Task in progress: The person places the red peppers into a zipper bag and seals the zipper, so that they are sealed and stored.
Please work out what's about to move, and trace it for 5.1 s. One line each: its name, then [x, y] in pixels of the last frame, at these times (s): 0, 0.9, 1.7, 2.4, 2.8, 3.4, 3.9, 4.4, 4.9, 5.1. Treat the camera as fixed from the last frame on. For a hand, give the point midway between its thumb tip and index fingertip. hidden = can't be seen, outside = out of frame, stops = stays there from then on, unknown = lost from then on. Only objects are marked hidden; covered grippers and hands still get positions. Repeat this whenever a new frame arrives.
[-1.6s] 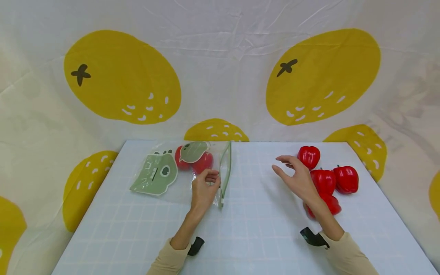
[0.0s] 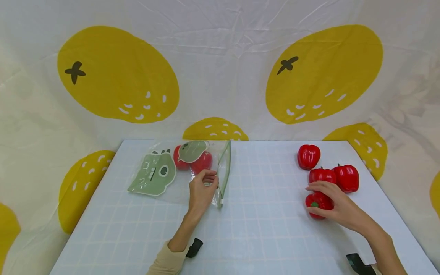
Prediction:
red bell pepper: [320, 205] [321, 205] [304, 189] [289, 181] [280, 176] [267, 172] [256, 167] [244, 163] [232, 161] [229, 162]
right hand: [311, 202] [319, 207] [307, 189] [295, 180] [287, 173] [274, 167] [264, 162] [251, 158] [238, 156] [234, 157]

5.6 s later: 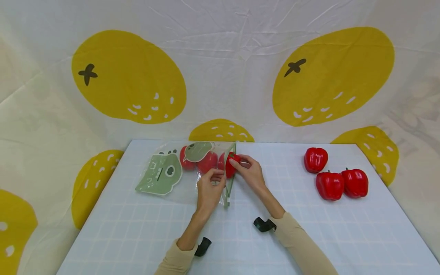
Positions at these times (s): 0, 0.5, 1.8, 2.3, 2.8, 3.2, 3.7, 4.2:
red bell pepper: [230, 164] [226, 163] [217, 161] [215, 161] [210, 161] stops
right hand: [234, 159] [233, 157] [225, 161] [223, 162] [218, 160] [221, 160] [228, 160] [240, 157]

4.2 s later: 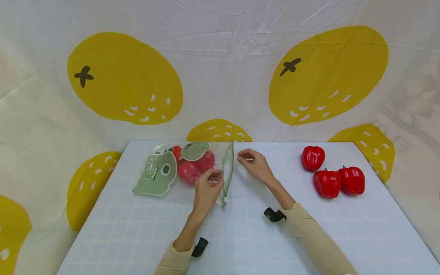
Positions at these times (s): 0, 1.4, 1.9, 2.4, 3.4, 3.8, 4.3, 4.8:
red bell pepper: [313, 158] [313, 158] [313, 158] [312, 158] [309, 157] [302, 156] [294, 156] [284, 156]
right hand: [237, 157] [285, 143] [301, 144] [311, 150] [310, 152] [306, 150] [301, 150] [291, 151]

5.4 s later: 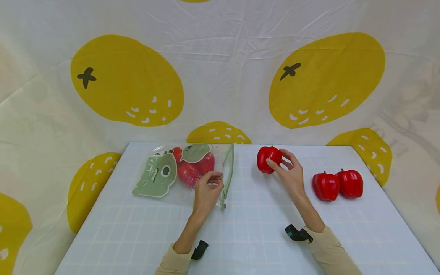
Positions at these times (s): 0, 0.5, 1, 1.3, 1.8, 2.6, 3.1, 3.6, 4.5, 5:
red bell pepper: [269, 160] [256, 162] [240, 164] [234, 165] [228, 165] [223, 164] [218, 163] [212, 164] [203, 164] [203, 164]
right hand: [276, 155] [261, 157] [244, 159] [237, 159] [230, 159] [230, 159] [225, 161] [222, 163] [216, 162] [217, 163]

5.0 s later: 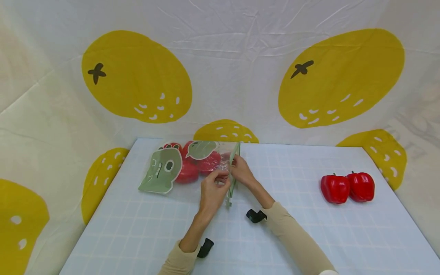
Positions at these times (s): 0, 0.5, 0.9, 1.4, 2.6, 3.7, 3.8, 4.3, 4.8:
red bell pepper: [335, 189] [335, 189] [335, 189] [335, 189] [335, 189] [335, 189] [334, 189] [335, 189] [328, 182]
right hand: [224, 161] [230, 164] [235, 164] [249, 165] [297, 166] [332, 182] [333, 183] [336, 185] [332, 177]

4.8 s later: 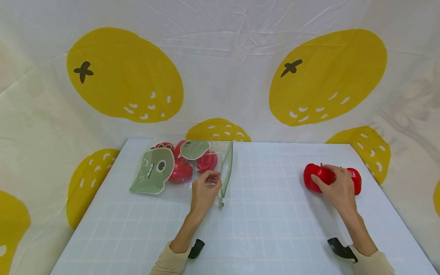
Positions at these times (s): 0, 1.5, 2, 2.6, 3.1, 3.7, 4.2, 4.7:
red bell pepper: [318, 178] [279, 164] [264, 161] [249, 162] [238, 163] [226, 164] [221, 164] [213, 162]
right hand: [321, 174] [287, 160] [272, 157] [254, 158] [242, 158] [230, 159] [227, 160] [222, 161]

